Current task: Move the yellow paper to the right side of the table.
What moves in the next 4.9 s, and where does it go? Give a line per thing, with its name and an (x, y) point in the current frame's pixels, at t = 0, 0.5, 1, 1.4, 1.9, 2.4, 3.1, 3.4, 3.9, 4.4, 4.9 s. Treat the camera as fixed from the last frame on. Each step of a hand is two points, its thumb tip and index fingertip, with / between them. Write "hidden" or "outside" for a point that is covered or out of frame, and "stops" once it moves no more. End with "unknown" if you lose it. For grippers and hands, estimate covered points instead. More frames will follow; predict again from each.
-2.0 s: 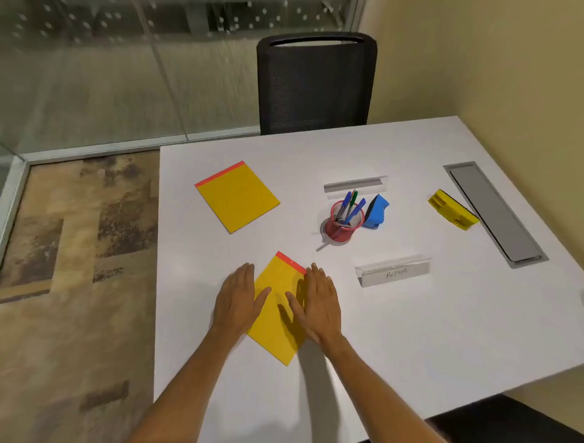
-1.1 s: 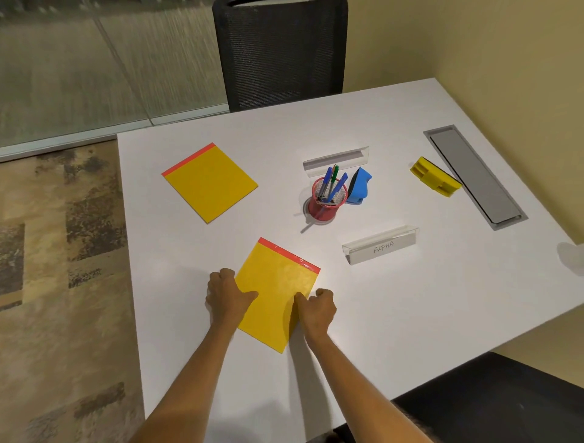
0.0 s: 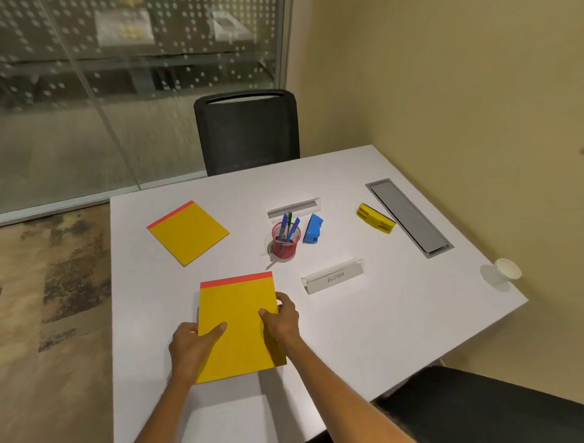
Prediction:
yellow notepad with red strip: (240, 327) (302, 322) (379, 312) (398, 293) (432, 254) (462, 233) (449, 249) (448, 253) (446, 256) (458, 251) (451, 251)
left hand: (223, 324)/(202, 330) (290, 323)/(263, 333) (372, 316)/(348, 331) (393, 294)/(367, 307) (440, 251)/(409, 254) (466, 238)/(456, 233) (459, 254)/(453, 251) (461, 256)/(459, 254) (464, 253)/(444, 254) (475, 233)/(451, 224) (507, 218)/(468, 209)
right hand: (262, 309)/(272, 296) (326, 300)/(328, 284) (402, 289)/(398, 271) (424, 275)/(421, 258) (460, 240)/(454, 229) (486, 222)/(482, 215) (475, 238)/(475, 237) (475, 241)/(474, 238) (474, 243)/(475, 238) (479, 228)/(478, 221) (496, 219)/(491, 203)

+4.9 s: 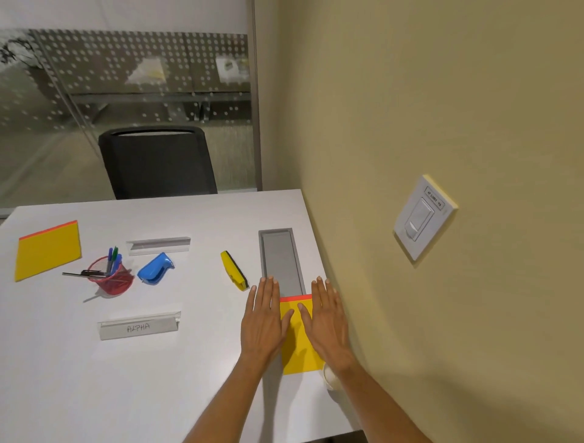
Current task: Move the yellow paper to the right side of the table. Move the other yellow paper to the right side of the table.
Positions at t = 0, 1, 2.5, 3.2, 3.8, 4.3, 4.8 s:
left hand: (291, 304)/(272, 283) (5, 380)/(2, 317) outside outside (1, 269)/outside (25, 268)/(11, 258) (15, 268)/(10, 264)
right hand: (300, 303)/(317, 281) (43, 378)/(98, 325) outside outside (26, 261)/(56, 250) (51, 253)/(74, 248) (54, 252)/(70, 251)

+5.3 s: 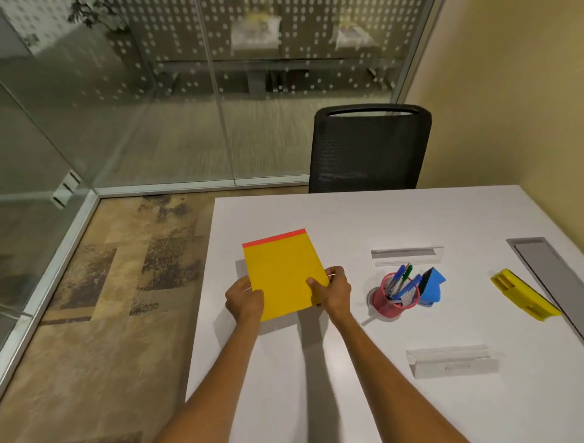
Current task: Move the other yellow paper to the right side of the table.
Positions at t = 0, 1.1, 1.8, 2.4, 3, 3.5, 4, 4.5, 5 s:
yellow notepad with red strip: (285, 274) (325, 437) outside outside outside outside outside outside outside
left hand: (259, 295)/(262, 282) outside/(251, 442) outside outside outside outside outside outside outside
right hand: (309, 280)/(325, 277) outside outside outside outside outside outside outside outside

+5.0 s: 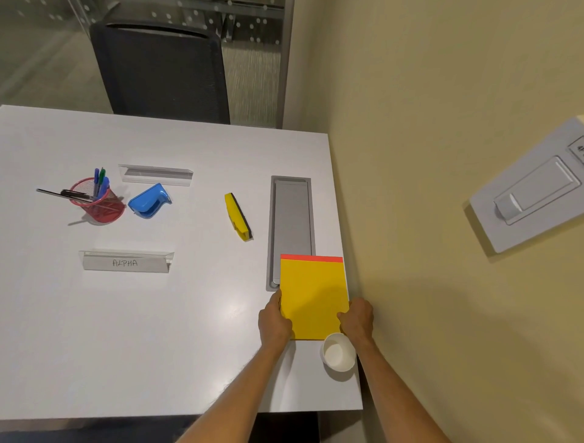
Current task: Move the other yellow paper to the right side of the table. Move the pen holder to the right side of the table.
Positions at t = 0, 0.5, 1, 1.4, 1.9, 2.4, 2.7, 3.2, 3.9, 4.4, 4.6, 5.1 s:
left hand: (289, 305)/(284, 294) (299, 310)/(286, 296) (290, 293)/(278, 270) (263, 278)/(254, 260) (103, 310)/(113, 259) outside outside outside outside outside (4, 269)/(6, 246) (12, 271)/(7, 244)
right hand: (340, 313)/(347, 313) (344, 317)/(347, 317) (320, 287)/(340, 275) (284, 273)/(314, 248) (143, 322)/(207, 275) outside/(34, 269) outside outside outside/(16, 219) (46, 220)/(94, 206) (49, 210)/(99, 198) (58, 200)/(101, 192)

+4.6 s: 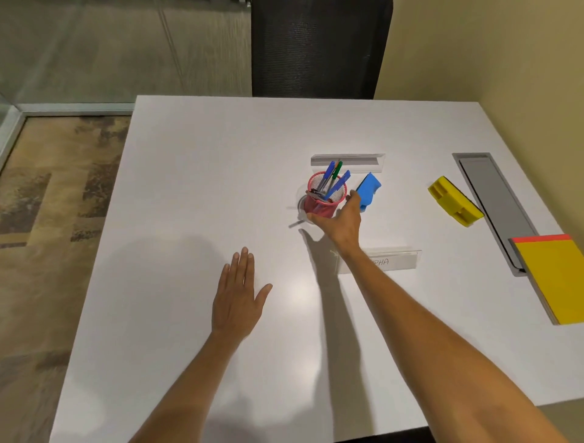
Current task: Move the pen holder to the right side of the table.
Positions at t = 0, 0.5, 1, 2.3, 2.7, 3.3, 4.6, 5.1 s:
red mesh pen holder with pens: (324, 195) (326, 195) (323, 196) (439, 275) outside outside outside (570, 209)
left hand: (266, 282)/(246, 257) (267, 284)/(247, 255) (266, 284)/(247, 255) (360, 304)/(297, 236) outside/(494, 285) outside (560, 292)/(488, 270) (504, 294)/(465, 271)
right hand: (306, 214)/(344, 195) (305, 201)/(338, 187) (305, 205)/(333, 188) (431, 322)/(476, 266) outside outside outside (576, 214)/outside

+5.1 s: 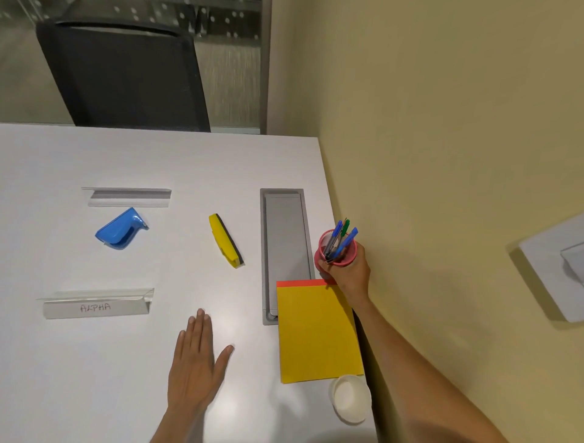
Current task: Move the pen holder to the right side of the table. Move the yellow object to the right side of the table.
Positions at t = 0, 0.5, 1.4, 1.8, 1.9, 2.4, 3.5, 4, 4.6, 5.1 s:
yellow whiteboard eraser: (225, 240) (225, 240) (225, 240) (225, 240) (225, 240) (219, 233) (231, 232) (287, 216) (305, 229) (304, 231)
right hand: (321, 259)/(344, 243) (321, 259)/(345, 242) (309, 292)/(345, 280) (226, 276)/(242, 257) (215, 262)/(231, 241) (207, 247)/(226, 224) (224, 239)/(239, 225) (290, 229)/(290, 211) (308, 242)/(306, 223) (304, 245)/(302, 220)

